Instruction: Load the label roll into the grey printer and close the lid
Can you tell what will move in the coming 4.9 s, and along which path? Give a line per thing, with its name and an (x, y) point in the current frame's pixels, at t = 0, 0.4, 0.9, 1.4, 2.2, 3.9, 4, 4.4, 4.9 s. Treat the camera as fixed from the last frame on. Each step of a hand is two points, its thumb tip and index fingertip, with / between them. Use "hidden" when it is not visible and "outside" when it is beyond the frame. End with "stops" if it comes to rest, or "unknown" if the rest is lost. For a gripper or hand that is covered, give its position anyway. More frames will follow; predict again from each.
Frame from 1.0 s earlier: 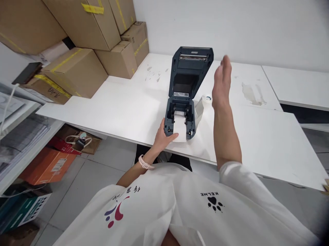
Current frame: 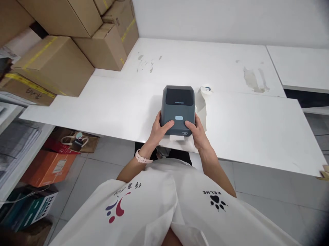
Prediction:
grey label printer: (178, 111) (178, 111) (178, 112) (180, 108) (178, 91) stops
small narrow label roll: hidden hidden hidden hidden (174, 107) hidden hidden (214, 109) (214, 109)
large wide label roll: (206, 92) (206, 92) (206, 92) (206, 92) (206, 92) hidden hidden (176, 105) (176, 106)
left hand: (173, 119)/(166, 108) (166, 133)/(165, 139) (177, 138)/(175, 147) (150, 123)/(153, 120) (165, 110)/(162, 96) (163, 111)/(163, 96) stops
right hand: (185, 120)/(191, 109) (185, 120)/(191, 108) (180, 116)/(195, 98) (203, 116)/(200, 102) (177, 105)/(174, 104) unknown

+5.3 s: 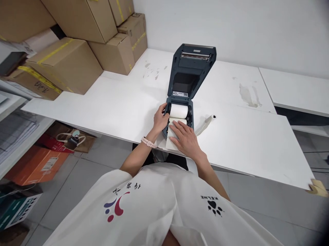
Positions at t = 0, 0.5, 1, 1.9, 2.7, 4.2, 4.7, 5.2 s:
grey label printer: (181, 100) (180, 101) (182, 113) (181, 115) (181, 116) (180, 100) (181, 97) (180, 101)
large wide label roll: (179, 111) (179, 112) (179, 112) (179, 112) (179, 112) (179, 112) (179, 112) (212, 95)
left hand: (166, 114)/(168, 103) (175, 136)/(162, 121) (161, 126)/(158, 119) (170, 129)/(164, 120) (161, 131)/(162, 132) (168, 116)/(168, 103) stops
right hand: (170, 137)/(168, 126) (217, 68)/(215, 59) (200, 110)/(194, 102) (187, 125)/(190, 115) (181, 120)/(197, 105) (187, 93)/(191, 78) (178, 120)/(172, 102) (207, 100)/(211, 88)

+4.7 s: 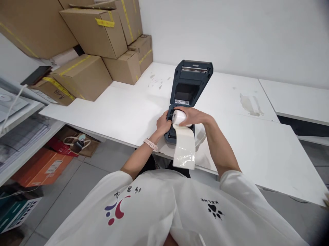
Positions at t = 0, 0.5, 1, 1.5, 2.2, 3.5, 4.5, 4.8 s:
grey label printer: (183, 105) (182, 108) (182, 108) (182, 108) (182, 109) (183, 110) (182, 121) (182, 122)
small narrow label roll: (214, 124) (214, 124) (214, 124) (197, 117) (179, 122) stops
large wide label roll: (180, 118) (212, 102) (205, 110) stops
left hand: (169, 122)/(170, 110) (169, 122)/(170, 109) (169, 122)/(170, 109) (169, 122)/(170, 110) (173, 121)/(170, 110) (174, 139)/(164, 126) (172, 133)/(167, 127) (180, 146)/(177, 155)
right hand: (180, 125)/(174, 109) (208, 107)/(211, 97) (218, 116)/(220, 107) (193, 123)/(188, 116) (180, 132)/(175, 128) (224, 62)/(203, 66) (188, 129)/(193, 119) (188, 129)/(194, 118)

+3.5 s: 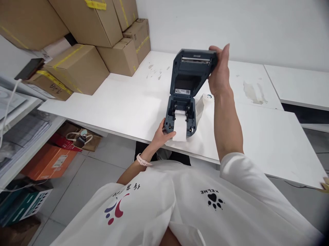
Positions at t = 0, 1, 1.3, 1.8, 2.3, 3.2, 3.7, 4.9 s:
grey label printer: (183, 99) (182, 112) (183, 112) (182, 112) hidden hidden (183, 98) (181, 101)
small narrow label roll: (180, 113) (180, 113) (180, 113) (180, 113) (180, 113) (178, 111) (226, 114) (212, 115)
large wide label roll: (207, 100) (207, 100) (207, 100) (207, 100) (207, 100) (207, 100) (207, 100) (191, 97)
left hand: (175, 130)/(165, 117) (173, 124)/(167, 119) (181, 136)/(178, 145) (163, 124)/(166, 126) (167, 101)/(167, 93) unknown
right hand: (228, 43)/(205, 50) (189, 119)/(194, 109) (189, 119)/(195, 108) (183, 116)/(198, 102) unknown

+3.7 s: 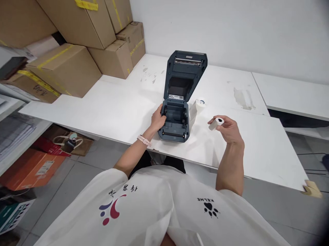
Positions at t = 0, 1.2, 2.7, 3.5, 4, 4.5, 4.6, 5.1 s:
grey label printer: (176, 104) (174, 107) (176, 103) (175, 104) (176, 117) stops
small narrow label roll: (218, 122) (205, 122) stops
large wide label roll: (199, 106) (184, 104) (174, 114) stops
left hand: (164, 118)/(163, 103) (164, 118)/(163, 103) (165, 118)/(164, 103) (169, 132)/(160, 120) (156, 120)/(154, 112) unknown
right hand: (212, 127)/(212, 118) (182, 110)/(182, 98) (160, 140)/(160, 128) (204, 70)/(202, 58) (189, 122)/(186, 111) (183, 129)/(187, 120) stops

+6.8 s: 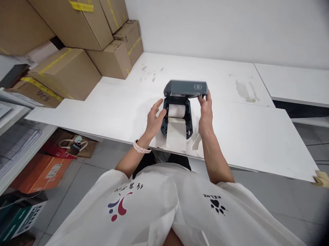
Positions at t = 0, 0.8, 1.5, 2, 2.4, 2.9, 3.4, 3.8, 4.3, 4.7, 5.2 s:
small narrow label roll: (208, 117) (208, 117) (208, 117) (208, 117) (206, 118) (175, 108) (175, 114) stops
large wide label roll: (177, 111) (175, 111) (212, 93) (204, 103) stops
right hand: (205, 102)/(206, 89) (175, 118)/(169, 104) (204, 99)/(214, 82) (204, 108)/(210, 95) (204, 123)/(202, 117) (177, 111)/(173, 107) (172, 129)/(169, 124) (168, 137)/(167, 128) (170, 139)/(167, 128) (191, 122)/(190, 106) (219, 64)/(194, 67)

